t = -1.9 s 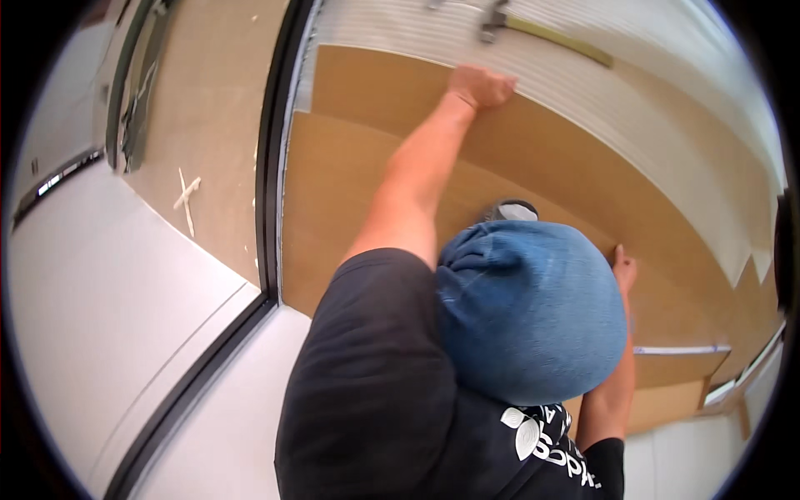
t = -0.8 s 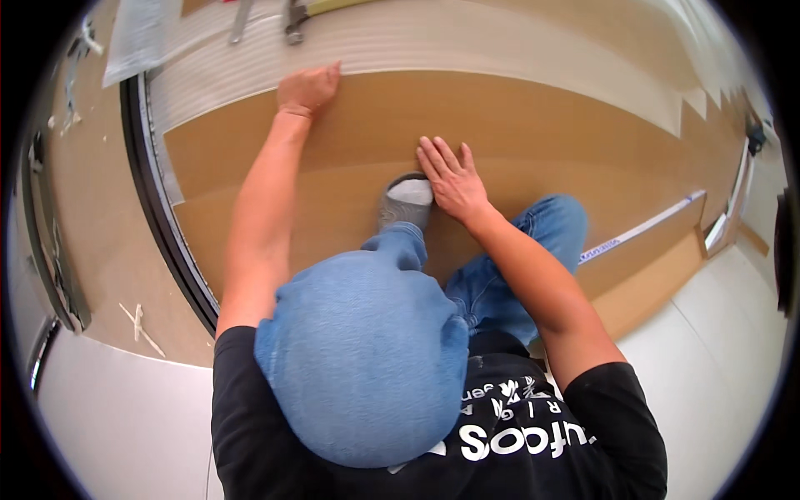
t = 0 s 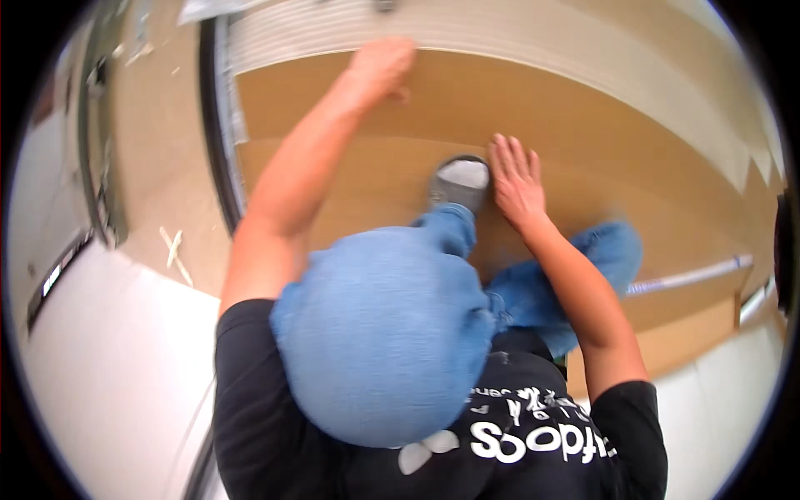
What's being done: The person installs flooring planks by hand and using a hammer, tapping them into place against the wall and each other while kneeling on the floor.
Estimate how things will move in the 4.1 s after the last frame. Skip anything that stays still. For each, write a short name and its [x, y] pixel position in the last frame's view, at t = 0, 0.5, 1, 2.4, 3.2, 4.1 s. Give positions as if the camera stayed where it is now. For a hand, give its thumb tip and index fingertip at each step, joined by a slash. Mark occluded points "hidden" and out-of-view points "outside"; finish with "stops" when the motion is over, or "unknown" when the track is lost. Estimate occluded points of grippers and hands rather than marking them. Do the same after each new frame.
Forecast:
claw hammer with yellowish handle: [386, 4] [386, 4] [386, 4] [386, 4] [574, 40] [688, 123]
long light-brown flooring plank: [494, 102] [460, 105] [440, 97] [488, 92] [488, 92] [581, 121]
left hand: [398, 96]/[398, 58] [406, 94]/[409, 51] [309, 93]/[318, 48] [388, 80]/[388, 38] [407, 96]/[416, 41] [383, 92]/[401, 39]
right hand: [505, 177]/[495, 145] [505, 172]/[497, 142] [510, 175]/[499, 142] [512, 13]/outside [601, 44]/[599, 36] [712, 119]/[711, 119]

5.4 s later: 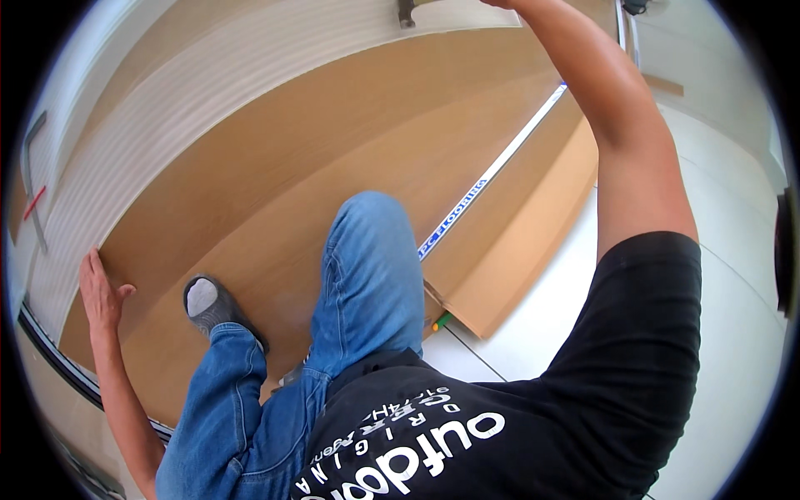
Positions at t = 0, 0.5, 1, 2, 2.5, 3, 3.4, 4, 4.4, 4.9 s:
claw hammer with yellowish handle: [425, 4] [446, 5] [431, 10] [437, 165] hidden hidden hidden hidden [447, 178] [447, 178]
long light-brown flooring plank: [262, 147] [268, 145] [270, 146] [167, 236] [162, 252] [134, 259] [135, 252] [162, 227] [177, 221] [202, 197]
left hand: [121, 292]/[92, 246] [120, 291]/[92, 247] [118, 292]/[92, 249] [113, 273]/[82, 265] [86, 290]/[70, 287] [88, 296]/[69, 290] [88, 292]/[70, 287] [87, 297]/[75, 291] [108, 274]/[90, 257] [110, 251]/[101, 240]
right hand: outside outside/[494, 0] outside [415, 176]/[415, 173] [350, 107]/[362, 86] [112, 269]/[92, 245] [115, 266]/[96, 245] [110, 266]/[93, 248] [157, 191]/[149, 177] [232, 121]/[231, 123]

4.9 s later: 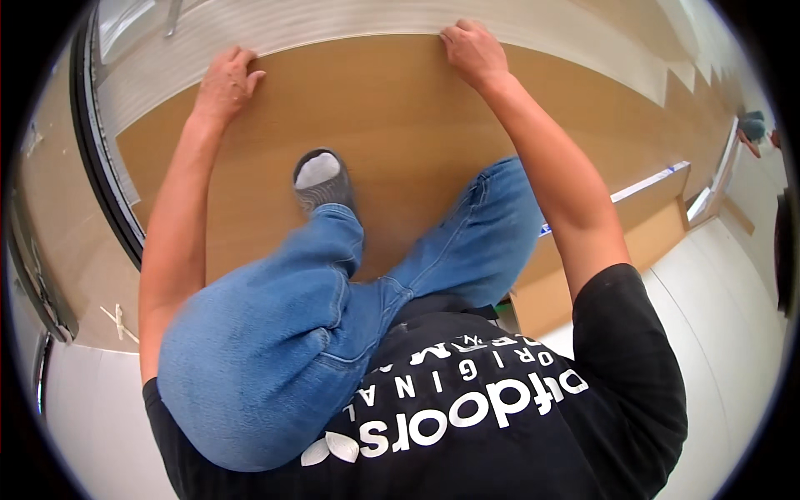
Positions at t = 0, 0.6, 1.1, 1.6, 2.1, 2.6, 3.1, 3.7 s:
long light-brown flooring plank: [381, 81] [419, 95] [453, 90] [496, 85] [487, 94] [384, 75] stops
left hand: [258, 71]/[254, 56] [262, 101]/[254, 66] [255, 160]/[239, 121] [279, 99]/[310, 52] [538, 70]/[540, 49] [544, 92]/[552, 67] [126, 79]/[119, 60] [173, 104]/[161, 99]
right hand: [455, 39]/[449, 40] [430, 66]/[440, 38] [574, 63]/[600, 65] [614, 79]/[616, 71] [611, 81]/[612, 87] [629, 100]/[630, 90] [574, 93]/[577, 76] [429, 78]/[444, 36]

